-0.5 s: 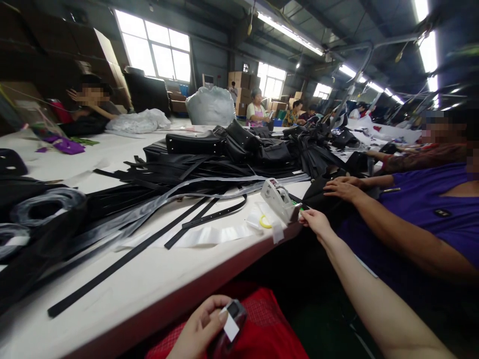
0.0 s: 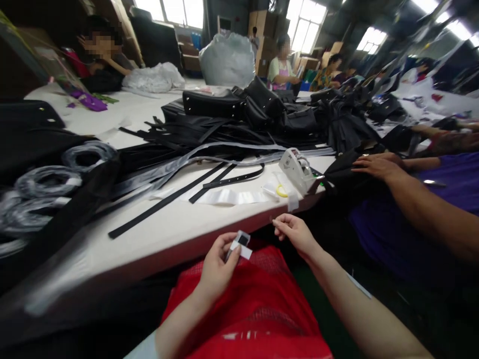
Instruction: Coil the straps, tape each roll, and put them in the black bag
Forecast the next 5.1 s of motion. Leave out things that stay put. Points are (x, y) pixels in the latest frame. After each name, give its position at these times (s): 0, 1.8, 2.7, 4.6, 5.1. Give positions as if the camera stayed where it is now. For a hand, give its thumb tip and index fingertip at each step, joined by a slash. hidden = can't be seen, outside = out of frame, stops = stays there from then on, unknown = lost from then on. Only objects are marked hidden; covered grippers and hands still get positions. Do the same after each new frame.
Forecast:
black strap in clear plastic sleeve: (238, 247) (206, 274) outside outside outside
black strap in clear plastic sleeve: hidden hidden hidden (219, 189) (230, 253)
left hand: (242, 247)/(238, 239) (203, 271)/(206, 257) (16, 205)/(2, 189) (182, 205)/(194, 197) (213, 209)/(249, 216)
right hand: (274, 222)/(276, 227) (208, 272)/(211, 276) (225, 274)/(228, 280) (264, 237)/(253, 245) (286, 320)/(290, 332)

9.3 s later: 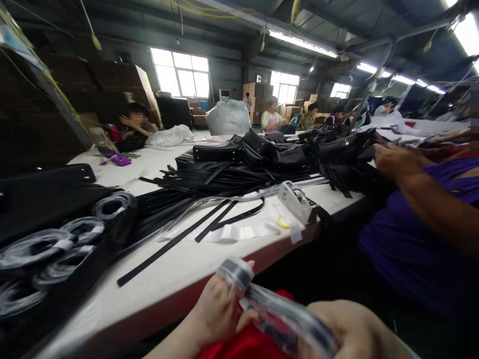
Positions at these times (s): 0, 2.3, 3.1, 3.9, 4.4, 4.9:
black strap in clear plastic sleeve: (258, 294) (261, 282) (251, 285) (238, 273) (264, 324) (253, 297)
left hand: (258, 313)/(252, 284) (251, 299)/(243, 325) (261, 303)/(248, 306) (223, 244)/(243, 268) (239, 272)/(247, 273) (245, 267)/(255, 269)

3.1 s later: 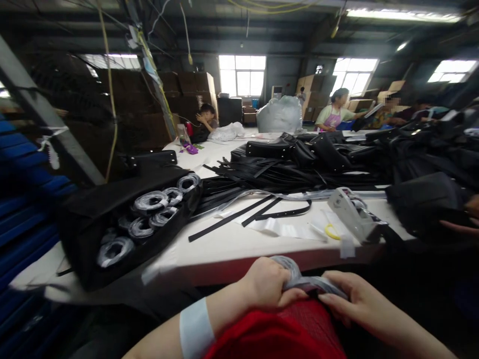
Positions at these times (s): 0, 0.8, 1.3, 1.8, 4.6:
black strap in clear plastic sleeve: (296, 276) (284, 261) (303, 318) (294, 289) (256, 221)
left hand: (307, 295)/(290, 294) (272, 232)/(291, 258) (284, 261)/(289, 266) (290, 259)/(298, 265) (266, 208)/(271, 214)
right hand: (317, 296)/(316, 302) (306, 258)/(287, 273) (304, 316)/(307, 319) (298, 288)/(295, 281) (259, 178)/(265, 183)

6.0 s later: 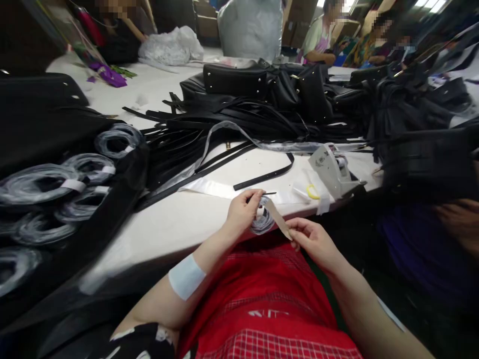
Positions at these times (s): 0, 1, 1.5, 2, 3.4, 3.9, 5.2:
black strap in clear plastic sleeve: (262, 216) (279, 233) (279, 232) (274, 267) (283, 311) (278, 310) (278, 273)
small white paper strip: (278, 218) hidden hidden (277, 281) (288, 302) (280, 299) (269, 267)
left hand: (262, 192)/(265, 194) (280, 232)/(283, 221) (274, 229)/(275, 222) (272, 254)/(272, 246) (289, 300)/(286, 301) (282, 292)/(276, 292) (275, 271)/(271, 259)
right hand: (287, 233)/(281, 229) (278, 251)/(277, 244) (277, 244)/(278, 242) (280, 292)/(277, 271) (285, 287)/(285, 291) (287, 292)/(281, 296) (360, 174)/(352, 180)

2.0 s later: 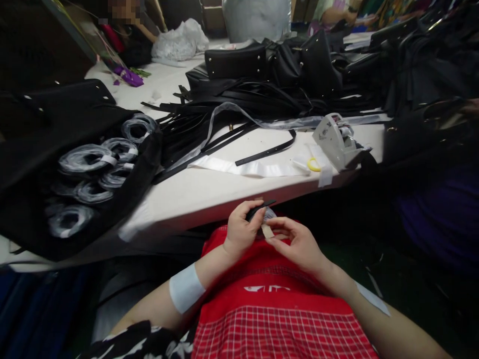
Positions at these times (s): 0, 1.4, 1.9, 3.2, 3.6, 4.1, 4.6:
black strap in clear plastic sleeve: (263, 218) (274, 258) (269, 258) (270, 226) (271, 223) (269, 210) (261, 212)
small white paper strip: (267, 231) (279, 253) (273, 251) (263, 223) (266, 220) (269, 209) (261, 210)
left hand: (262, 209)/(263, 204) (279, 250)/(277, 251) (274, 245)/(270, 246) (265, 223)/(264, 217) (270, 223)/(267, 217) (272, 213)/(271, 203) (265, 214)/(264, 204)
right hand: (267, 237)/(266, 223) (277, 241)/(277, 244) (278, 244)/(273, 247) (364, 140)/(356, 148) (368, 159)/(367, 165) (293, 197)/(289, 202) (266, 214)/(269, 223)

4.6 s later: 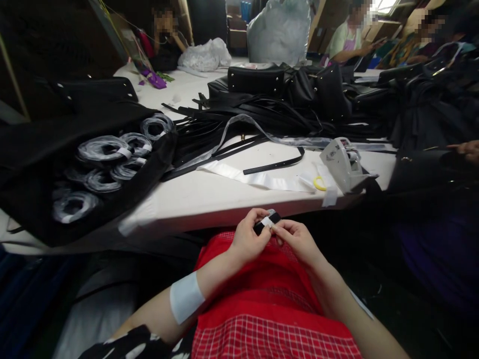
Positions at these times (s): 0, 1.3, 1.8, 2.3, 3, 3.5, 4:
black strap in clear plastic sleeve: (267, 224) (41, 184) (51, 185) stops
black strap in clear plastic sleeve: (243, 119) (243, 119) (243, 119) (242, 120) (308, 221) (273, 221) (277, 237)
small white paper strip: (267, 222) hidden (74, 182) stops
left hand: (269, 227)/(269, 217) (76, 180)/(60, 169) (164, 166)/(156, 151) (221, 143)/(220, 143) (284, 211)/(315, 236) (254, 175)/(260, 181) (291, 273)/(292, 266)

